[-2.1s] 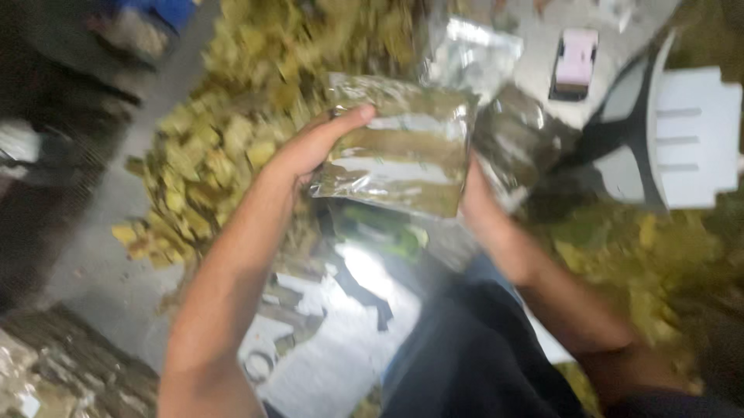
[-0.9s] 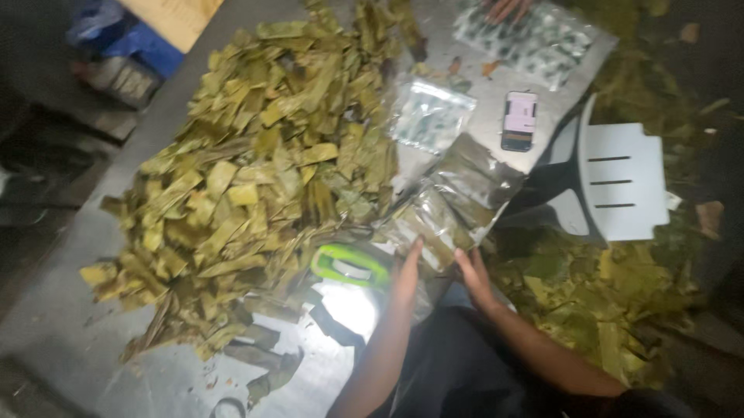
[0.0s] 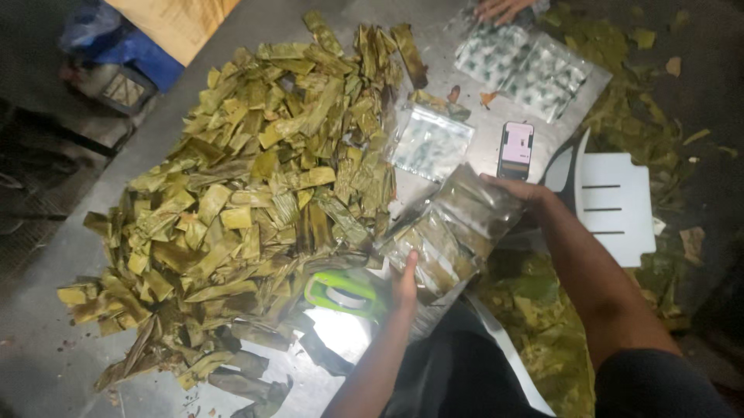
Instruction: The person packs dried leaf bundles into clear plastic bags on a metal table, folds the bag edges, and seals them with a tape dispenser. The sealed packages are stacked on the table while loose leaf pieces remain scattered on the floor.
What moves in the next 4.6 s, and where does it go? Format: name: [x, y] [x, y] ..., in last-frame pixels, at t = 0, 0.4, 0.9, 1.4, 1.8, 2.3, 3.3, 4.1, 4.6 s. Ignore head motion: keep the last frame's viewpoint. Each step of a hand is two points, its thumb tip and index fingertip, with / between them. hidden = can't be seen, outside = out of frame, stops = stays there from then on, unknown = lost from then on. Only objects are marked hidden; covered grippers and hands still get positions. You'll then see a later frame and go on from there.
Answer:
stack of bagged leaf bundles: [427, 253] [430, 251] [314, 226] stops
stack of bagged leaf bundles: [474, 204] [476, 205] [367, 177] stops
stack of bagged leaf bundles: hidden hidden hidden hidden hidden hidden outside outside [254, 10]
white plastic chair: [593, 207] [593, 207] [593, 207] [595, 216] [619, 207] [602, 222] hidden hidden hidden
left hand: [412, 257]/[397, 249] [420, 248]/[398, 250] [420, 319]/[408, 295] [475, 358]/[479, 337] [451, 343]/[447, 321] [488, 302]/[480, 279] [290, 115]/[291, 104] [222, 4]/[234, 12] [232, 46]/[249, 41]
right hand: [484, 178]/[486, 192] [487, 169]/[480, 187] [547, 177]/[533, 172] [624, 194]/[635, 175] [579, 238]/[587, 205] [612, 296]/[615, 261] outside outside outside/[288, 16]

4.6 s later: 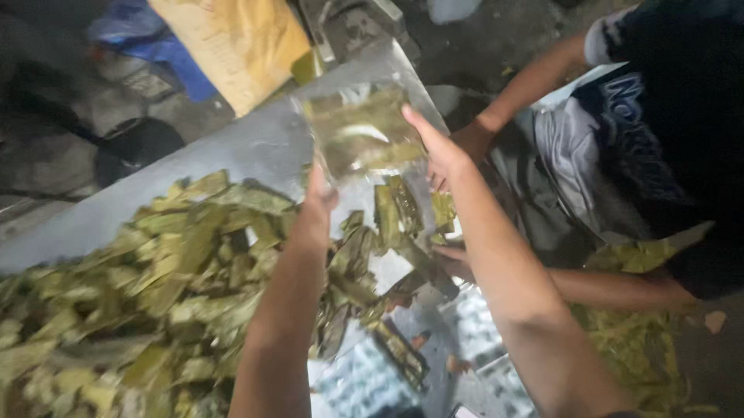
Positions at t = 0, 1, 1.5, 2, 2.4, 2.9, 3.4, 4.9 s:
stack of bagged leaf bundles: [364, 130] outside outside outside outside outside outside outside
left hand: [319, 149]/[341, 142] outside outside outside outside outside outside outside
right hand: [410, 117]/[398, 142] outside outside outside outside outside outside outside

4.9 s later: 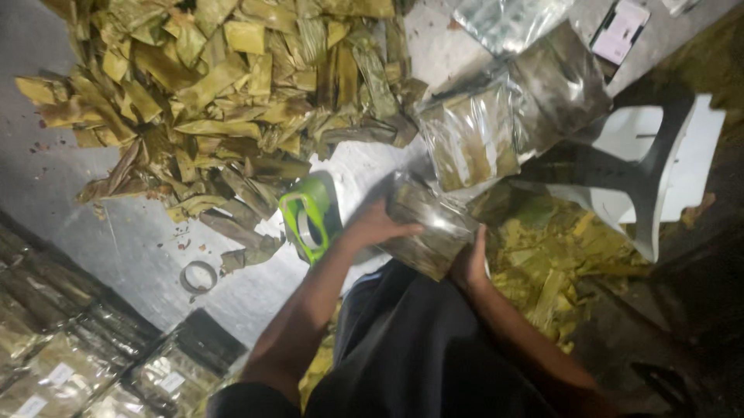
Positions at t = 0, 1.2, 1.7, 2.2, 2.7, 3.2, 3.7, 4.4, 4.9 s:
stack of bagged leaf bundles: [427, 226] [407, 223] [408, 208] [408, 210] [423, 180] [397, 197] stops
white plastic chair: hidden hidden hidden hidden hidden hidden outside [397, 367] [403, 307]
left hand: [426, 230]/[389, 187] [399, 221]/[395, 192] [407, 198]/[389, 173] [349, 209]/[330, 194] [422, 198]/[369, 187] [391, 261]/[348, 244] [349, 335]/[345, 331] [380, 314]/[371, 300] [342, 346]/[333, 339]
right hand: [483, 224]/[450, 214] [460, 191]/[417, 191] [450, 205]/[430, 201] [471, 218]/[438, 217] [472, 203]/[448, 206] [452, 237]/[444, 233] [423, 288]/[435, 283] [419, 276]/[416, 241] [439, 215]/[435, 203]

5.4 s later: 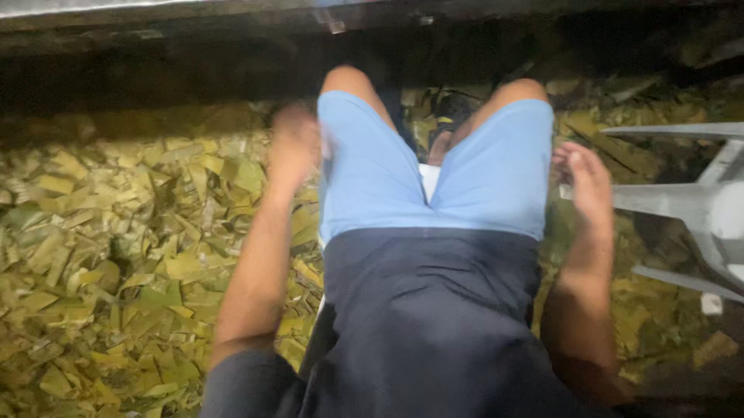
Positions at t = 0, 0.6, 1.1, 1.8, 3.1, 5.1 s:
white plastic chair: [429, 182] [429, 182] [430, 205] [443, 177] [443, 199] [473, 173]
left hand: [312, 121]/[322, 130] [321, 97]/[326, 101] [437, 221]/[446, 208] [453, 203]/[455, 194] outside unknown
right hand: [576, 158]/[568, 150] [584, 149]/[586, 135] [435, 219]/[428, 206] [448, 181]/[451, 164] [441, 182]/[442, 162] [527, 154]/[532, 125]

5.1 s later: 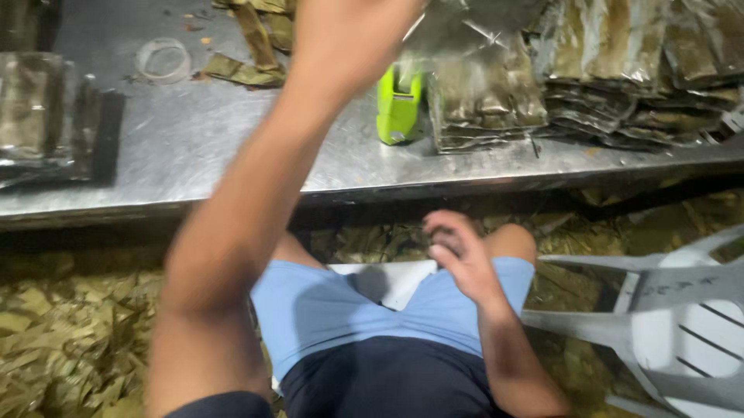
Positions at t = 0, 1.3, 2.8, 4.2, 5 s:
single clear bag of leaf bundles: hidden [339, 148] [303, 100] [290, 82] [287, 76]
right hand: [432, 254]/[432, 229] [386, 107]/[361, 110] [349, 144]/[329, 114] [332, 100]/[315, 83] [328, 86]/[317, 67]

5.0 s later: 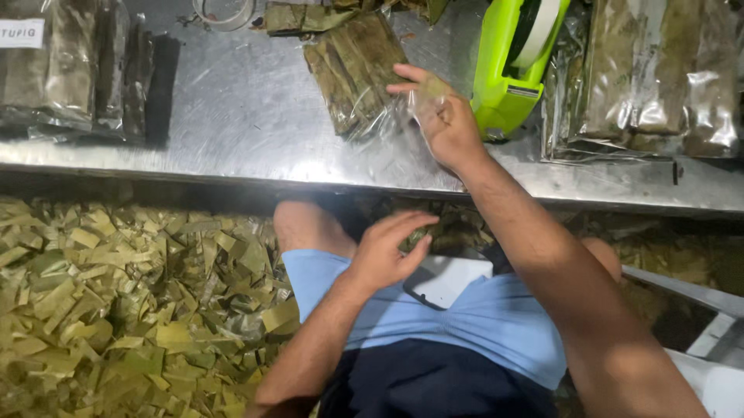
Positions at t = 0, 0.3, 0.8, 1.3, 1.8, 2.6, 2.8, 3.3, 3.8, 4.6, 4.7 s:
white plastic chair: [448, 279] [448, 279] [398, 261] [417, 282] stops
single clear bag of leaf bundles: [360, 81] [345, 89] [337, 105] [328, 120] [370, 130] [373, 130] [374, 142] [369, 137] [370, 130] [367, 113] [366, 111]
left hand: [426, 239]/[429, 212] [475, 267]/[478, 221] [394, 289]/[393, 285] [415, 259]/[417, 247] [368, 196]/[372, 149] [354, 200]/[364, 178] [346, 226]/[365, 191] [348, 212]/[364, 190] [353, 201]/[372, 176] [338, 145]/[347, 156] [333, 126]/[344, 139]
right hand: [412, 95]/[397, 70] [389, 115]/[379, 97] unknown

